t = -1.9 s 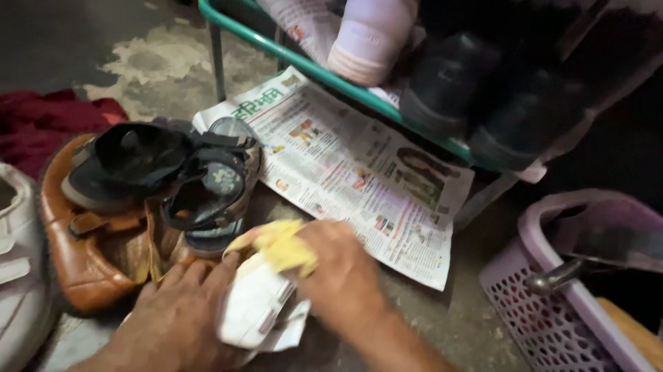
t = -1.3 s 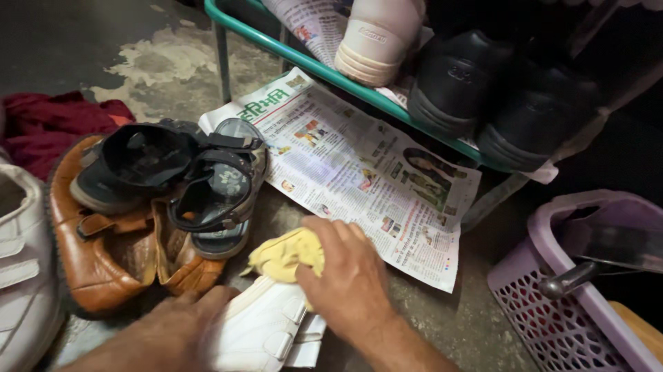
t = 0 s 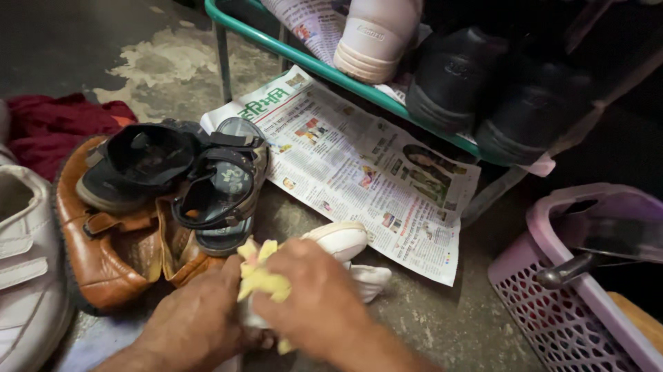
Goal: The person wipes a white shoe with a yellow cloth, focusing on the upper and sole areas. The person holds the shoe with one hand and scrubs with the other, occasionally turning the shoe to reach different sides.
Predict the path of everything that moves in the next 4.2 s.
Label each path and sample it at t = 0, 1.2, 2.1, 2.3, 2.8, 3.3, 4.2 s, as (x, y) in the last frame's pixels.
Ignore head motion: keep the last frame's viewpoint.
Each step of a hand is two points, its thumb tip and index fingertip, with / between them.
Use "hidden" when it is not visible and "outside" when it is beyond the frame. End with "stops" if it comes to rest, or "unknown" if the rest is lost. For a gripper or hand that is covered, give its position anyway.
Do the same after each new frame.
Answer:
white velcro shoe with red heel patch on sole: (290, 284) (289, 295) (287, 294) (300, 286) (305, 281) (309, 278) (299, 297)
yellow cloth: (262, 277) (307, 273) (303, 286) (267, 289) (261, 288) (260, 284) (372, 159)
left hand: (263, 339)/(245, 262) (270, 340)/(254, 254) (269, 339)/(251, 284) (260, 338)/(255, 280) (264, 332)/(261, 281) (265, 334)/(265, 277) (264, 340)/(246, 296)
right hand: (261, 300)/(267, 280) (301, 259)/(307, 226) (299, 265)/(293, 236) (258, 304)/(244, 271) (262, 304)/(246, 270) (263, 297)/(247, 267) (406, 148)/(410, 111)

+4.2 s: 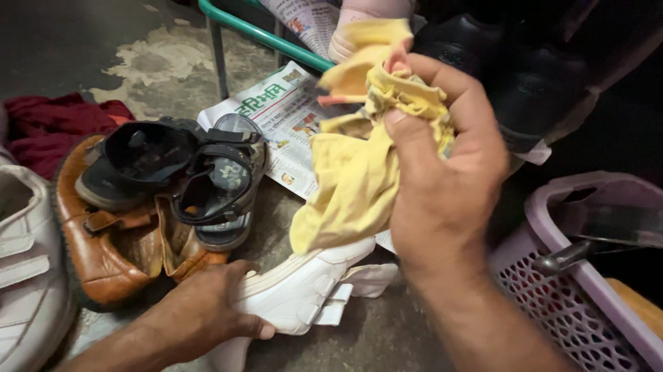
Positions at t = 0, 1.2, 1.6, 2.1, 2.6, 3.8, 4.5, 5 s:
white velcro shoe with red heel patch on sole: (298, 287) (293, 277) (281, 276) (288, 274) (296, 273) (290, 266) (284, 276) (286, 270)
yellow cloth: (365, 145) (258, 286) (317, 247) (294, 247) (284, 259) (324, 237) (311, 240) (329, 238)
left hand: (265, 330)/(247, 288) (253, 310)/(247, 256) (274, 311)/(271, 260) (277, 311)/(265, 260) (278, 313)/(265, 265) (272, 301)/(237, 266) (279, 312)/(245, 266) (275, 314)/(243, 275)
right hand: (397, 132)/(401, 96) (261, 276)/(261, 243) (312, 254)/(314, 230) (289, 270)/(293, 240) (284, 276)/(284, 250) (324, 243)/(337, 222) (309, 249)/(316, 228) (326, 239)/(335, 224)

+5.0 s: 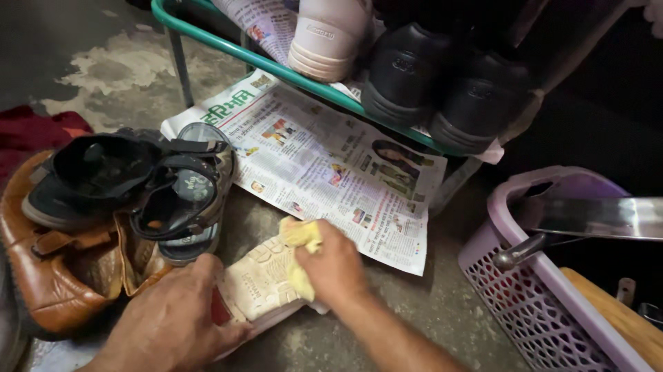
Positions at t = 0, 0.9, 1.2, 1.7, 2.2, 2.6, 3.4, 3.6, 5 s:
yellow cloth: (301, 248) (273, 251) (228, 279) (228, 288) (231, 286) (233, 275) (249, 293) (237, 278) (301, 251)
left hand: (245, 330)/(211, 292) (245, 326)/(213, 282) (246, 320)/(212, 263) (236, 329)/(214, 274) (238, 327)/(210, 283) (242, 329)/(217, 273) (246, 327)/(219, 275) (250, 322)/(221, 271) (242, 329)/(223, 277)
right hand: (298, 249)/(307, 233) (275, 264)/(273, 235) (230, 293)/(237, 267) (243, 312)/(228, 277) (239, 305)/(225, 279) (238, 300)/(223, 267) (258, 309)/(252, 286) (244, 299)/(234, 271) (297, 262)/(300, 239)

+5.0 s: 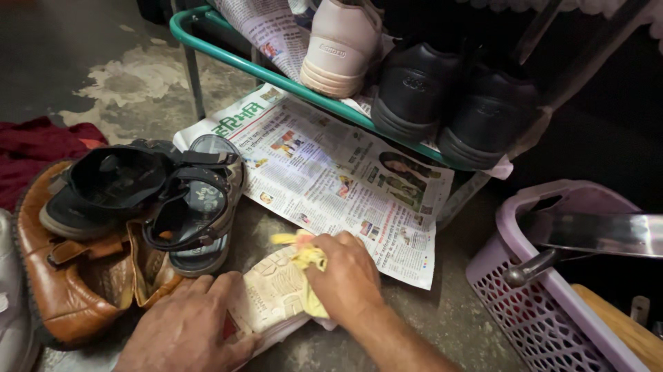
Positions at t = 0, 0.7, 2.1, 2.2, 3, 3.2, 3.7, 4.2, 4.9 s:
white velcro shoe with red heel patch on sole: (269, 295) (264, 300) (268, 300) (269, 302) (282, 292) (261, 305) (277, 298) (265, 303) (263, 316)
yellow cloth: (309, 261) (289, 262) (318, 265) (316, 269) (229, 302) (273, 282) (232, 302) (263, 292) (262, 303)
left hand: (250, 340)/(232, 287) (254, 339)/(232, 285) (247, 349)/(223, 268) (241, 362)/(223, 268) (233, 350)/(222, 285) (227, 363)/(223, 276) (234, 361)/(232, 284) (216, 314)/(232, 280) (211, 364)/(235, 303)
right hand: (305, 273)/(308, 249) (282, 276)/(288, 255) (316, 264)/(322, 246) (314, 268)/(322, 251) (239, 321)/(222, 297) (275, 287)/(271, 264) (245, 317)/(233, 291) (266, 305)/(260, 276) (263, 313)/(253, 288)

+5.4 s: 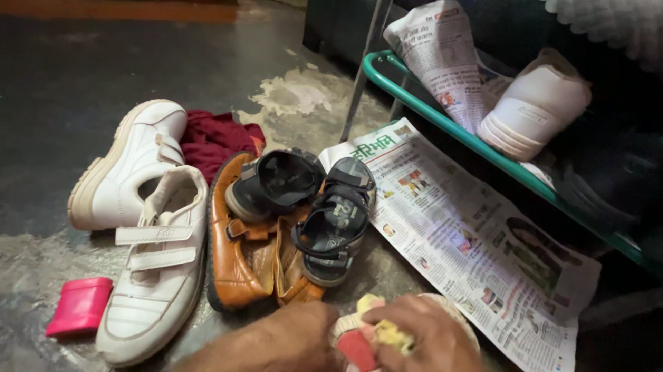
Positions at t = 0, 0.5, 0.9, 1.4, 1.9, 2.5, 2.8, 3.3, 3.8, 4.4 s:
white velcro shoe with red heel patch on sole: (399, 336) (402, 331) (403, 329) (398, 330) (403, 330) (425, 350) (403, 345) (415, 341) stops
yellow cloth: (383, 328) (369, 328) (356, 320) (372, 315) (362, 313) (375, 329) (392, 319) (373, 334) (370, 329) (407, 337)
left hand: (342, 366)/(335, 339) (345, 351)/(350, 328) (338, 343)/(342, 327) (340, 353)/(344, 315) (363, 347)/(356, 299) (374, 364)/(370, 313) (366, 362)/(359, 306) outside/(357, 302) outside/(361, 300) outside/(358, 309)
right hand: (382, 347)/(378, 323) (353, 341)/(362, 315) (361, 346)/(359, 332) (370, 336)/(366, 312) (365, 315)/(360, 299) (373, 341)/(370, 322) (386, 330)/(387, 310) (375, 351)/(372, 343) (371, 357)/(367, 343) (395, 337)/(395, 321)

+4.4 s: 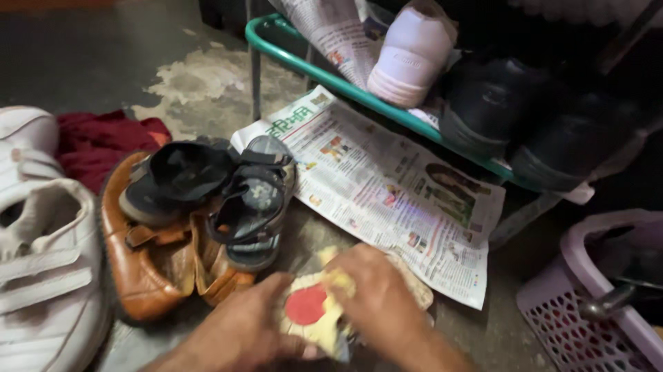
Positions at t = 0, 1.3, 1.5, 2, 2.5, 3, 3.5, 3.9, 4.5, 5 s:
white velcro shoe with red heel patch on sole: (347, 298) (338, 304) (333, 311) (317, 304) (331, 298) (322, 301) (317, 302) (312, 308) (317, 305) (316, 297)
yellow cloth: (331, 295) (396, 298) (332, 298) (359, 293) (320, 301) (321, 302) (365, 288) (353, 282) (376, 301) (373, 285)
left hand: (304, 348)/(289, 280) (282, 345)/(270, 280) (304, 341)/(298, 262) (291, 340)/(304, 279) (294, 311)/(306, 272) (292, 323)/(303, 303) (285, 324)/(297, 292) (284, 327)/(308, 297) (291, 354)/(309, 287) (294, 348)/(305, 277)
right hand: (321, 298)/(318, 283) (376, 281)/(382, 261) (332, 288)/(334, 271) (377, 242)/(354, 255) (332, 320)/(319, 269) (340, 315)/(330, 277) (366, 289)/(368, 268) (355, 298)/(361, 264) (376, 285)/(381, 265) (374, 274)/(375, 259)

